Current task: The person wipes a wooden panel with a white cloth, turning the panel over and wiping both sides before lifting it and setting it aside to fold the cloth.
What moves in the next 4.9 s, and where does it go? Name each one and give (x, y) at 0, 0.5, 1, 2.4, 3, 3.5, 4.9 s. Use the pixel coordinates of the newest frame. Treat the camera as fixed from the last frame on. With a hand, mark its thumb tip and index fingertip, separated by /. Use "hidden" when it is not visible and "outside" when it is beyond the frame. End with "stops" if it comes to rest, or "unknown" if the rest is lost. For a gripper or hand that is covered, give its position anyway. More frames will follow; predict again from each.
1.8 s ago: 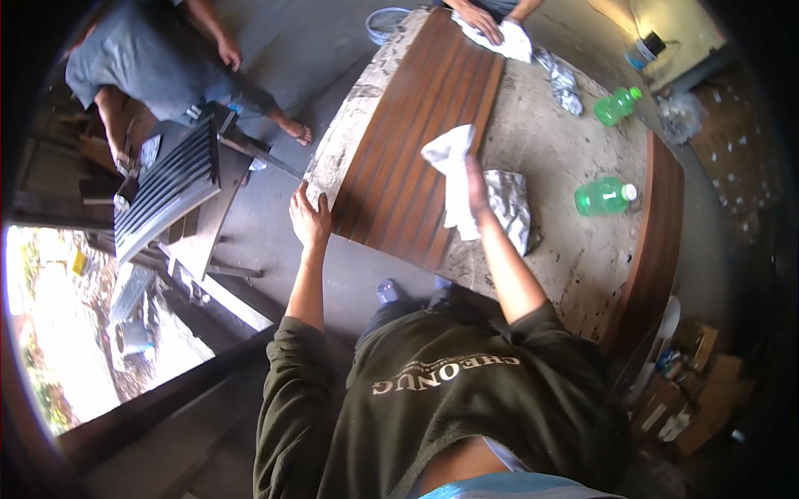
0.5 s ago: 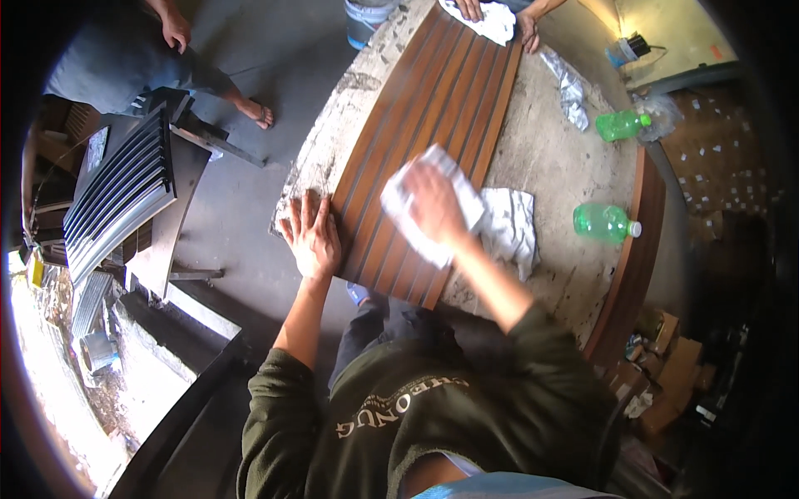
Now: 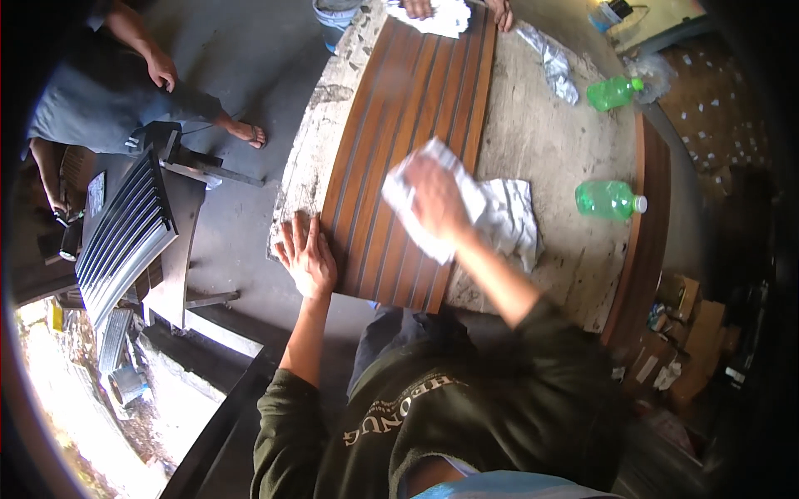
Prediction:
white wiping cloth: (433, 198) (430, 183) (403, 167) (390, 262) (431, 250) (416, 280) (373, 271)
left hand: (321, 241)/(316, 219) (321, 240)/(312, 221) (328, 241)/(301, 215) (339, 242)/(290, 215) unknown
right hand: (410, 197)/(409, 165) (402, 187)/(405, 153) (373, 172)/(378, 137) (358, 279)/(349, 241) (408, 262)/(400, 223) (395, 292)/(381, 258) (381, 288)/(335, 271)

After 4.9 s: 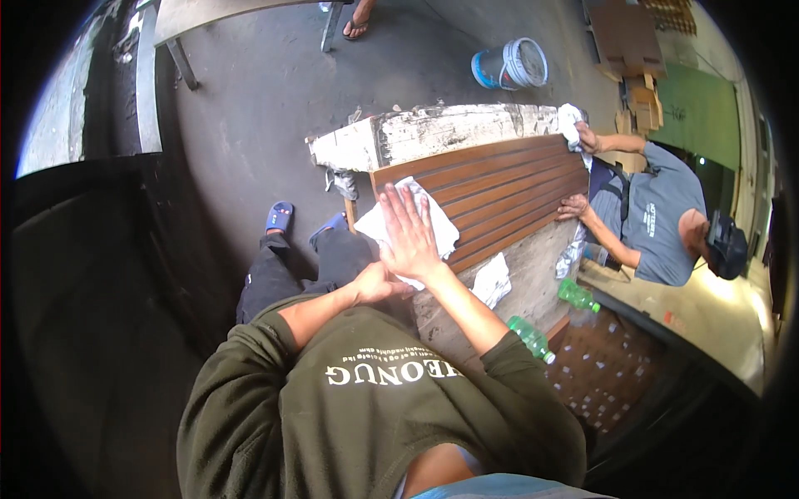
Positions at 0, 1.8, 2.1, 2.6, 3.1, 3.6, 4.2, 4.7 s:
white wiping cloth: (408, 228) (495, 190) (444, 207) (461, 204) (512, 175) (505, 226) (516, 217) (526, 193)
left hand: (407, 289)/(407, 279) (396, 289)/(387, 281) (346, 205)/(341, 211) (408, 147)/(400, 146) (412, 149)/(404, 148) (416, 149)/(407, 146) (400, 150)/(393, 148) (402, 152)/(390, 151)
right hand: (388, 243)/(385, 195) (468, 177)/(492, 152) (414, 191)/(438, 163) (444, 186)/(478, 166) (510, 149)/(534, 149) (504, 204)/(533, 205) (516, 192)/(538, 194) (524, 167)/(544, 168)

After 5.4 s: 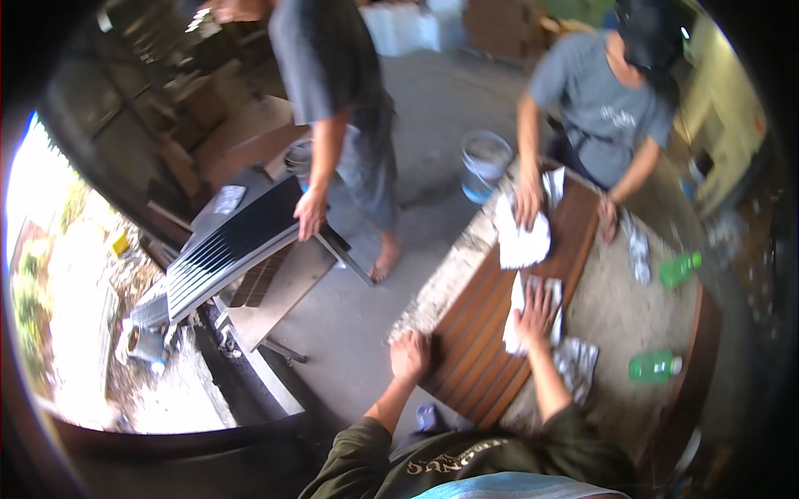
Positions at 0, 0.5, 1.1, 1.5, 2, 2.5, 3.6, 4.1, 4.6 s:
white wiping cloth: (533, 313) (525, 323) (454, 377) (448, 376) (460, 389) (490, 286) (537, 196) (526, 198) (587, 190)
left hand: (427, 338)/(419, 342) (426, 330)/(419, 328) (425, 326)/(413, 313) (416, 325)/(406, 317) (415, 322)/(404, 312) (411, 325)/(403, 321) (466, 307)/(456, 280) (468, 308)/(459, 284) (474, 299)/(464, 285)
right hand: (515, 311)/(529, 284) (508, 322)/(523, 296) (425, 391)/(436, 357) (430, 397)/(435, 368) (452, 409)/(447, 387) (477, 296)/(489, 274) (516, 199)/(524, 182) (512, 215)/(511, 192) (586, 199)/(592, 187)

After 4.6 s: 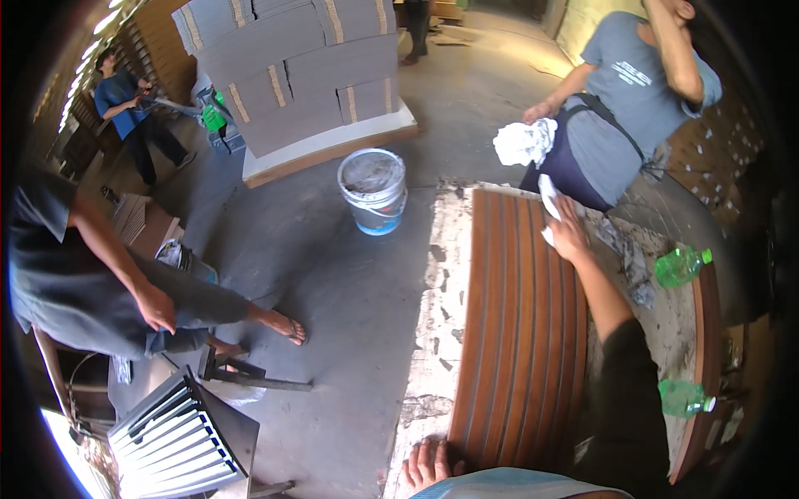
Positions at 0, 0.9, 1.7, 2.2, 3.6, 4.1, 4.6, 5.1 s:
grooved brown wooden panel: (524, 356) (524, 356) (524, 356) outside hidden outside outside hidden
white wiping cloth: (549, 206) (549, 214) (511, 461) outside (574, 483) (585, 365) (478, 348) (520, 386)
left hand: (464, 455)/(440, 437) (460, 448)/(438, 429) (441, 430)/(427, 415) outside outside outside outside unknown
right hand: (552, 220)/(554, 199) (550, 210)/(553, 191) (507, 463)/(515, 447) outside/(552, 490) outside (617, 327)/(586, 315) (488, 332)/(461, 335) outside

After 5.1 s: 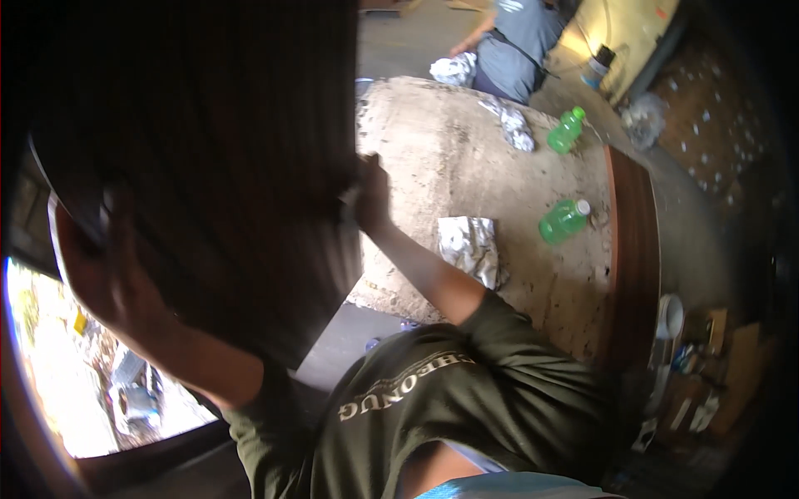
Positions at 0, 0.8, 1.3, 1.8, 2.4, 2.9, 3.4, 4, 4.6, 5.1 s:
grooved brown wooden panel: (218, 162) (344, 271) (362, 265) (358, 261) (374, 266) (392, 267) (388, 276) (372, 313) (365, 273) (467, 264)
white wiping cloth: (411, 168) (435, 168) (519, 132) (502, 122) (507, 127) hidden hidden hidden hidden (431, 312)
left hand: (113, 204)/(83, 175) (273, 336)/(283, 329) (333, 302)/(319, 268) (348, 249)/(344, 237) (345, 260)/(344, 242) (358, 245)/(352, 241) (369, 243)/(360, 233) (393, 252)/(384, 234) (354, 252)/(352, 242) (319, 340)/(322, 314)
right hand: (370, 155)/(338, 162) (437, 162)/(451, 161) (525, 124)/(529, 122) (513, 121)/(512, 122) (526, 125)/(522, 121) (493, 164)/(488, 166) (410, 221)/(408, 221) (356, 247)/(362, 257) (394, 243)/(394, 244) (459, 292)/(449, 275)

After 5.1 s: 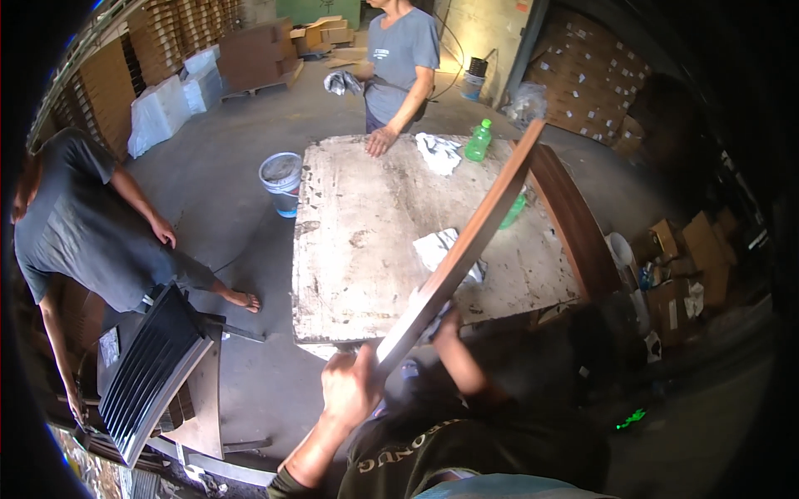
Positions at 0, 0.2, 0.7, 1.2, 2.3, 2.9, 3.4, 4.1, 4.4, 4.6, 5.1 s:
grooved brown wooden panel: (456, 262) (555, 224) (621, 262) (588, 252) (575, 233) (582, 233) (582, 222) stops
white wiping cloth: (434, 324) (483, 325) (611, 372) (630, 321) (611, 263) (612, 282) (606, 278) (593, 288) (579, 273) (575, 281) (543, 320)
left hand: (381, 367)/(376, 340) (475, 322)/(466, 296) (619, 241)/(611, 227) (558, 235)/(545, 230) (556, 261)/(540, 252) (567, 291)/(554, 283) (565, 290)/(555, 288) (588, 295)/(578, 282) (609, 297)/(587, 279) (605, 308)/(580, 291) (521, 318)/(520, 313)
right hand: (450, 296)/(434, 287) (509, 307)/(496, 296) (603, 379)/(601, 378) (630, 317)/(627, 324) (607, 266)/(608, 264) (607, 290)/(612, 284) (603, 285)/(606, 278) (596, 295)/(588, 294) (589, 279)/(574, 276) (583, 280)/(575, 282) (559, 290)/(536, 306)

